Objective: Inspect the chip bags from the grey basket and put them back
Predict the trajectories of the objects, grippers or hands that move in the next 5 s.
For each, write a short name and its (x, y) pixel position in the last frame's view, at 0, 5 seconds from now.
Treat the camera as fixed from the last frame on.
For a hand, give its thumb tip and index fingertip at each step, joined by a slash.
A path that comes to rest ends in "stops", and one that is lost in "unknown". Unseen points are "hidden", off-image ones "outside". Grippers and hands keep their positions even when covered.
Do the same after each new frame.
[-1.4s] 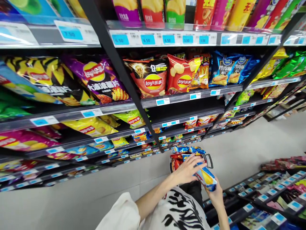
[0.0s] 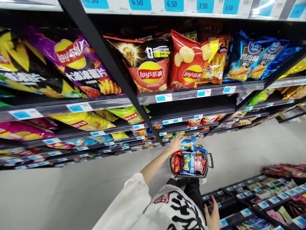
blue Orion chip bag: (188, 163) (190, 177)
left hand: (181, 146)/(187, 138) (193, 175)/(191, 171)

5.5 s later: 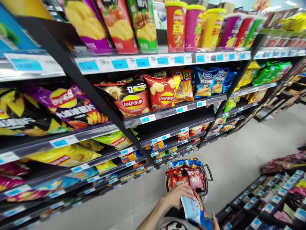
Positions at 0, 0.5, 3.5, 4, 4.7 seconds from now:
blue Orion chip bag: (196, 211) (206, 196) (223, 199) stops
left hand: (188, 215)/(196, 203) (188, 197)/(188, 175) unknown

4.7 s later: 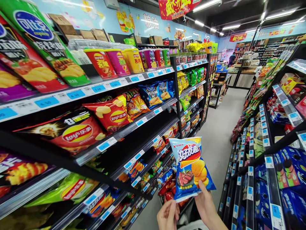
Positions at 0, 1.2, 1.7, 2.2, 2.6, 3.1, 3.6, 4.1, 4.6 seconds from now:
blue Orion chip bag: (191, 167) (189, 166) (189, 164) (169, 176) (179, 182) (183, 185) stops
left hand: (174, 200)/(176, 201) (174, 200)/(174, 201) (176, 198)/(172, 193) unknown
right hand: (198, 181)/(195, 170) (196, 179)/(195, 170) (195, 180)/(195, 170) (177, 217)/(178, 186) (190, 188)/(188, 173) (185, 189)/(187, 177) (183, 192)/(186, 179) stops

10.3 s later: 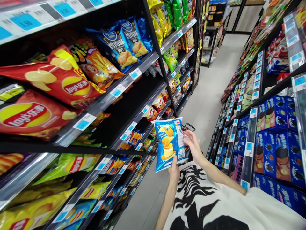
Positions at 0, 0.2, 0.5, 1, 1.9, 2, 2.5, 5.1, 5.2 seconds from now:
blue Orion chip bag: (170, 144) (170, 147) (177, 142) (183, 138) (184, 135) (184, 136) (182, 138) (190, 144) (191, 144)
left hand: (174, 155)/(171, 148) (176, 155)/(166, 149) (178, 159)/(173, 154) (172, 165)/(175, 167) (172, 163)/(173, 161) (170, 163)/(162, 155) (169, 159)/(170, 151) (192, 168)/(192, 165) (193, 169)/(192, 164)
right hand: (184, 137)/(185, 131) (180, 143)/(178, 133) (180, 143)/(180, 133) (191, 132)/(178, 136) (193, 131)/(184, 130) (193, 132)/(184, 129) (190, 132)/(183, 129) unknown

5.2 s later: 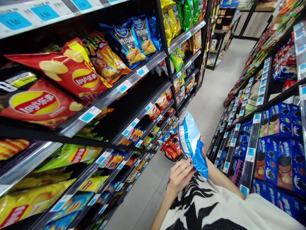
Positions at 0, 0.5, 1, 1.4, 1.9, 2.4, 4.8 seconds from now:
blue Orion chip bag: (193, 144) (193, 145) (192, 134) (182, 136) (175, 149) (176, 150) hidden
left hand: (193, 169)/(194, 165) (194, 171)/(193, 164) (188, 166)/(185, 152) (181, 153)/(172, 140) (171, 153)/(160, 145) (172, 152)/(167, 144) (150, 136)/(145, 133)

